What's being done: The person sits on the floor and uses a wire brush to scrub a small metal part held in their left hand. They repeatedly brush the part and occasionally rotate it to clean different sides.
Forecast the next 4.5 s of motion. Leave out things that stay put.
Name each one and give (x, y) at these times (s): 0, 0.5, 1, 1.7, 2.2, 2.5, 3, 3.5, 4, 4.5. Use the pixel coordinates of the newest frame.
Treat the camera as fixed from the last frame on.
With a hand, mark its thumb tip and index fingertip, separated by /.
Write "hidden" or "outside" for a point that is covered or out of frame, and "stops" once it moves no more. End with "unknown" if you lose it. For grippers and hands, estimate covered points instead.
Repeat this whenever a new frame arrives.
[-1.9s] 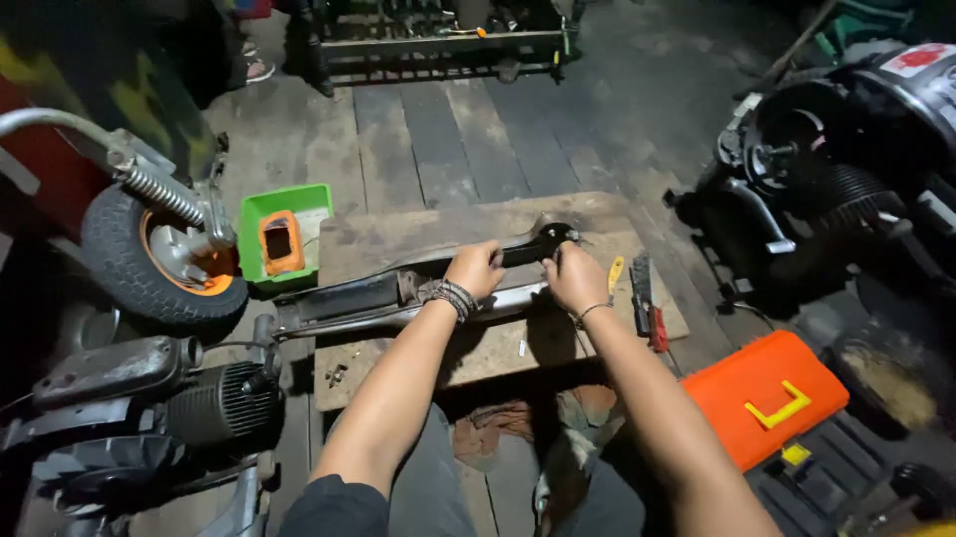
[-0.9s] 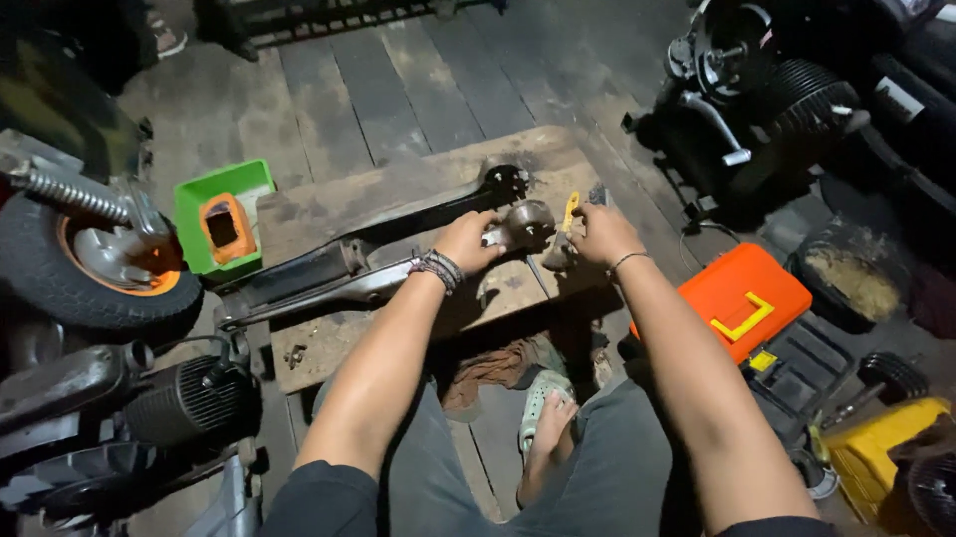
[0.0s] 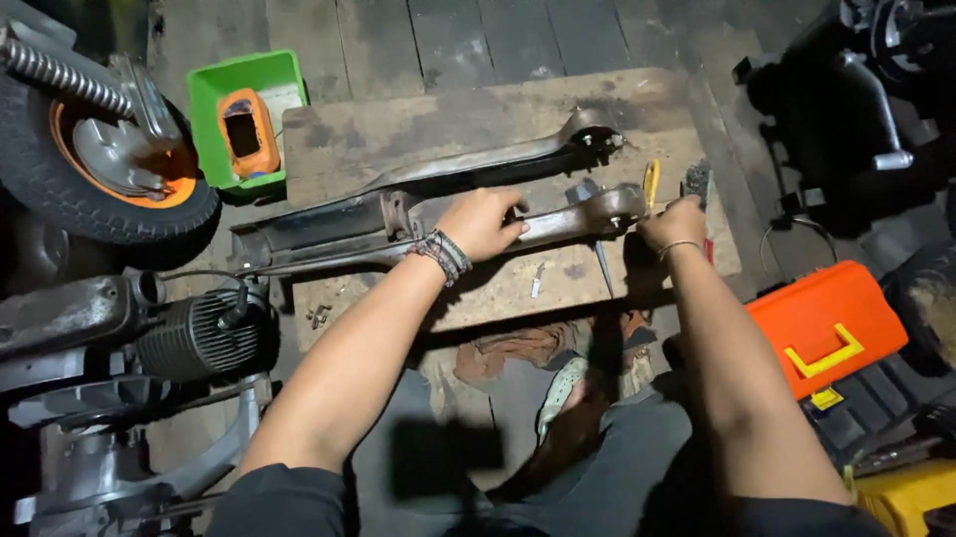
yellow-handled brush: (651, 200) (708, 132) (493, 156) (488, 168) (640, 232) (581, 240) (575, 232) (561, 248) (606, 235) (626, 262)
small metal bolt-like part: (318, 315) hidden hidden hidden (505, 200) (489, 227) (507, 233) (482, 212) (498, 230) (499, 226)
left hand: (521, 226)/(521, 213) (397, 203)/(395, 186) (325, 315)/(308, 299) (368, 276)/(360, 268) (507, 198)/(506, 196) (492, 226)/(495, 210) (513, 237)/(514, 225) (480, 209)/(485, 199) (495, 230)/(499, 211) (496, 222)/(500, 198)
right hand: (644, 218)/(677, 211) (710, 162)/(717, 161) (469, 186)/(474, 171) (464, 192)/(469, 189) (574, 204)/(599, 187) (529, 240)/(525, 224) (526, 230)/(528, 220) (509, 237)/(494, 217) (539, 246)/(545, 224) (544, 250)/(547, 244)

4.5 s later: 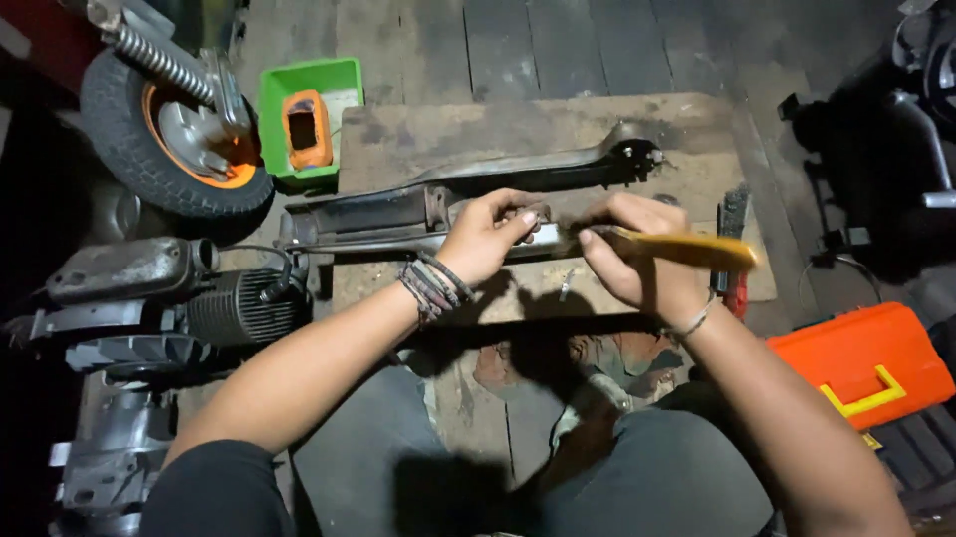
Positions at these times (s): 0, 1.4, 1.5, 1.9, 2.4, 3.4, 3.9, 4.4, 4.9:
yellow-handled brush: (657, 246) (614, 251) (615, 261) (637, 245) (632, 220) (618, 228) (607, 256) (644, 219) (608, 259)
small metal bolt-like part: (535, 215) (510, 168) (515, 174) (537, 194) (532, 207) (509, 223) (502, 216) (501, 211) (505, 205)
left hand: (532, 210)/(538, 188) (494, 168)/(496, 156) (499, 174)/(499, 164) (526, 199)/(528, 179) (531, 221)/(536, 167) (512, 226)/(512, 206) (509, 217)/(509, 200) (511, 213)/(512, 194) (514, 209)/(516, 189)
right hand: (578, 230)/(580, 226) (554, 234)/(563, 237) (563, 225)/(564, 210) (583, 200)/(579, 177) (551, 192)/(576, 150) (566, 222)/(553, 202) (531, 235)/(526, 211) (577, 192)/(568, 176) (538, 227)/(527, 203)

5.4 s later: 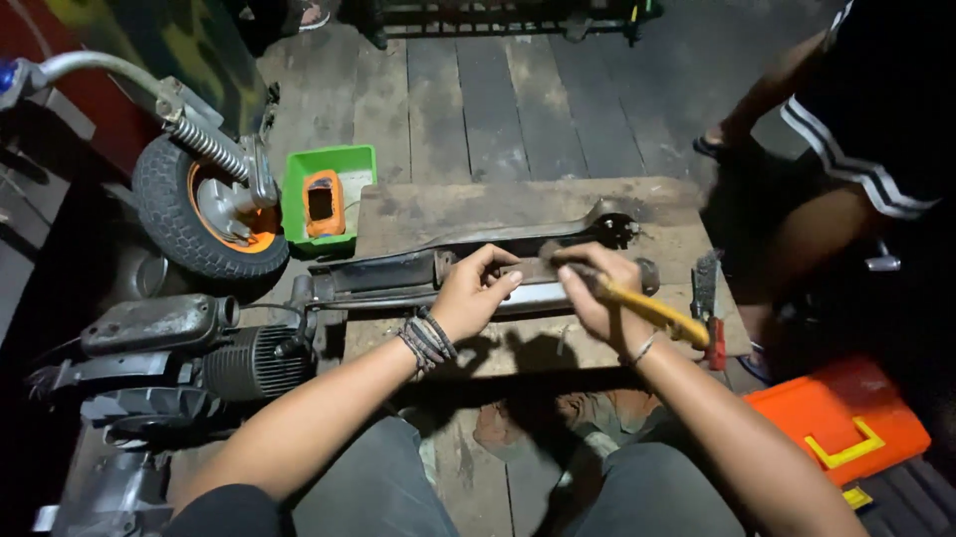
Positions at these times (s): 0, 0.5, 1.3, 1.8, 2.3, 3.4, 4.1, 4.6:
yellow-handled brush: (624, 294) (612, 284) (616, 319) (652, 274) (614, 269) (599, 307) (610, 295) (654, 267)
left hand: (516, 275)/(517, 260) (517, 269)/(518, 257) (521, 273)/(522, 260) (520, 273)/(524, 259) (514, 265)/(515, 255) (508, 261)/(507, 249) (510, 261)/(512, 250) (523, 284)/(529, 276)
right hand: (564, 269)/(556, 257) (559, 264)/(549, 255) (543, 290)/(534, 273) (582, 248)/(571, 237) (551, 254)/(542, 242) (539, 273)/(529, 248) (534, 277)/(527, 253) (581, 243)/(570, 230)

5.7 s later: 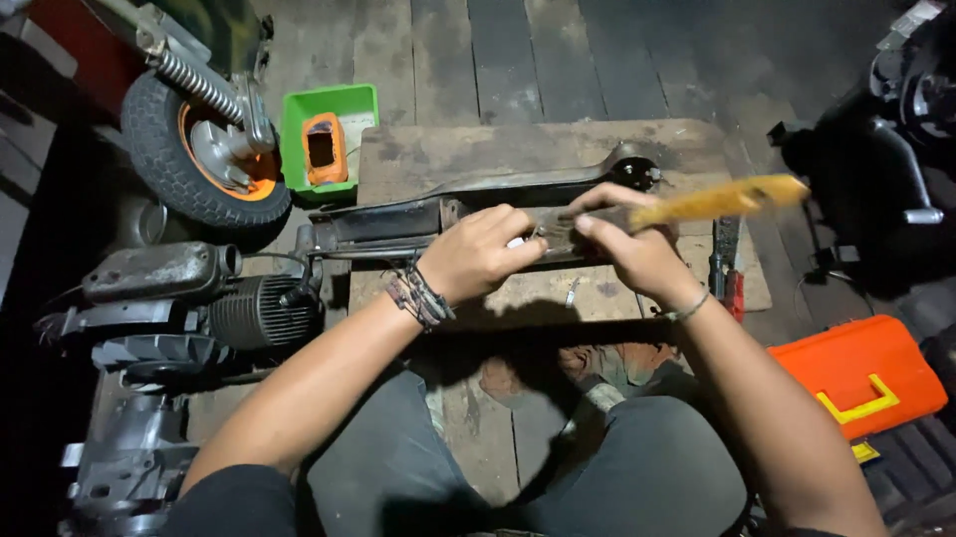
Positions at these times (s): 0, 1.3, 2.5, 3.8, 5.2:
yellow-handled brush: (665, 212) (635, 219) (613, 244) (639, 228) (609, 230)
small metal bolt-like part: (538, 234) (538, 230) (520, 224) (523, 227) (524, 243)
left hand: (532, 245)/(536, 245) (536, 243)/(535, 227) (514, 220)/(503, 243) (510, 232)/(506, 255) (516, 246)/(512, 263)
right hand: (567, 220)/(559, 209) (550, 216)/(550, 192) (545, 228)/(537, 205) (567, 217)/(558, 203) (540, 243)/(532, 227)

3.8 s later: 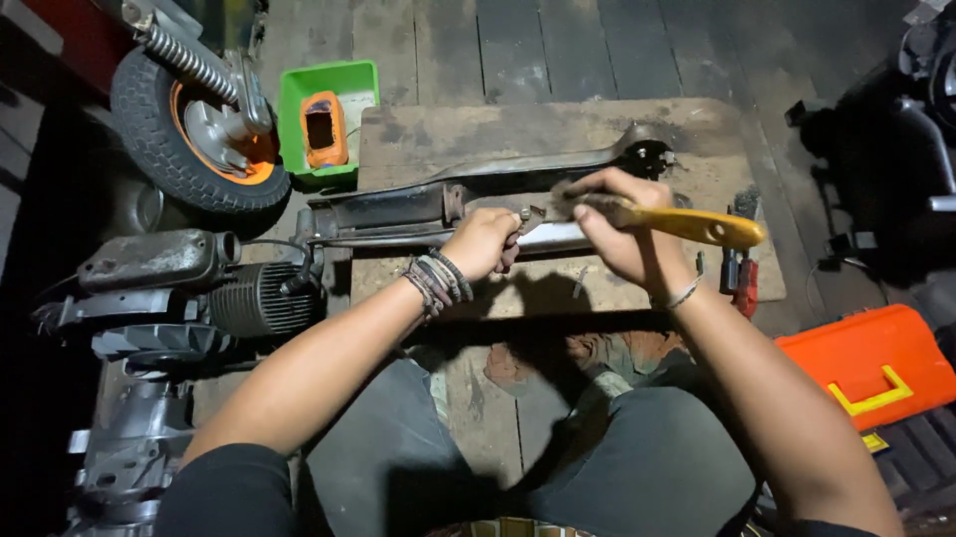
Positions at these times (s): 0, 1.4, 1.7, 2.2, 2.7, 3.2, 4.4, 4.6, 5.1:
yellow-handled brush: (654, 219) (622, 220) (622, 229) (615, 227) (635, 221) (614, 218) (629, 226) (637, 231) (627, 218)
right hand: (578, 207)/(569, 192) (549, 234)/(540, 217) (552, 232)/(542, 215) (556, 217)/(549, 199) (547, 224)/(536, 201) (563, 205)/(558, 190) (571, 210)/(563, 195) (557, 226)/(545, 204) (573, 203)/(565, 189)

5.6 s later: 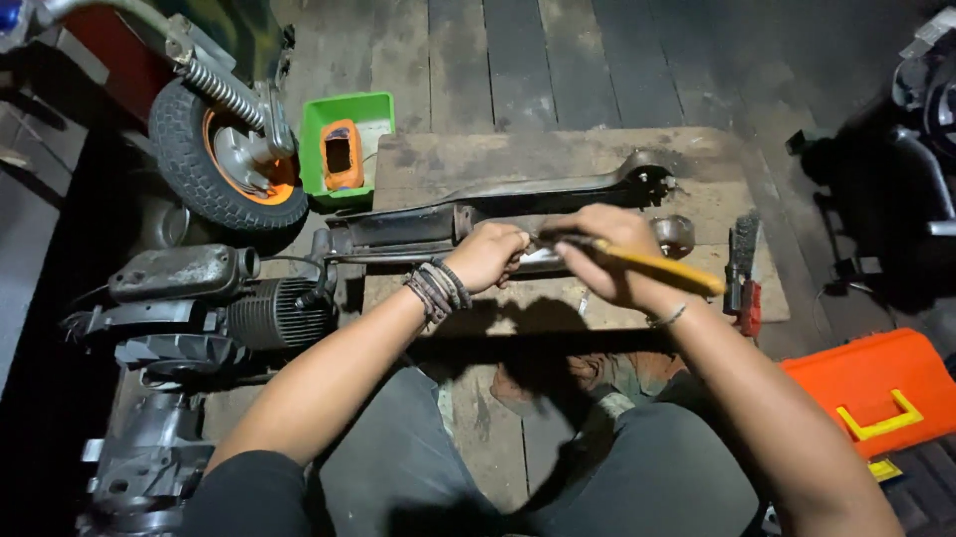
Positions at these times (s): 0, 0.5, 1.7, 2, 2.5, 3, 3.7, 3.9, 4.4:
yellow-handled brush: (624, 257) (618, 254) (624, 263) (606, 262) (624, 237) (630, 250) (675, 215) (674, 226) (666, 237)
small metal bolt-like part: (533, 242) (538, 242) (537, 239) (530, 231) (543, 236) (535, 228) (601, 192) (601, 195) (593, 191)
left hand: (525, 238)/(518, 256) (522, 240)/(524, 259) (526, 234)/(521, 257) (523, 230)/(517, 250) (530, 234)/(522, 255) (524, 227)/(516, 247) (593, 194)/(577, 202) (598, 203)/(582, 213) (581, 200)/(571, 197)
right hand: (559, 247)/(555, 231) (576, 223)/(567, 205) (564, 247)/(550, 227) (553, 243)/(553, 212) (579, 227)/(578, 213) (565, 239)/(560, 221) (615, 189)/(612, 178) (612, 198)/(607, 186) (611, 207)/(613, 188)

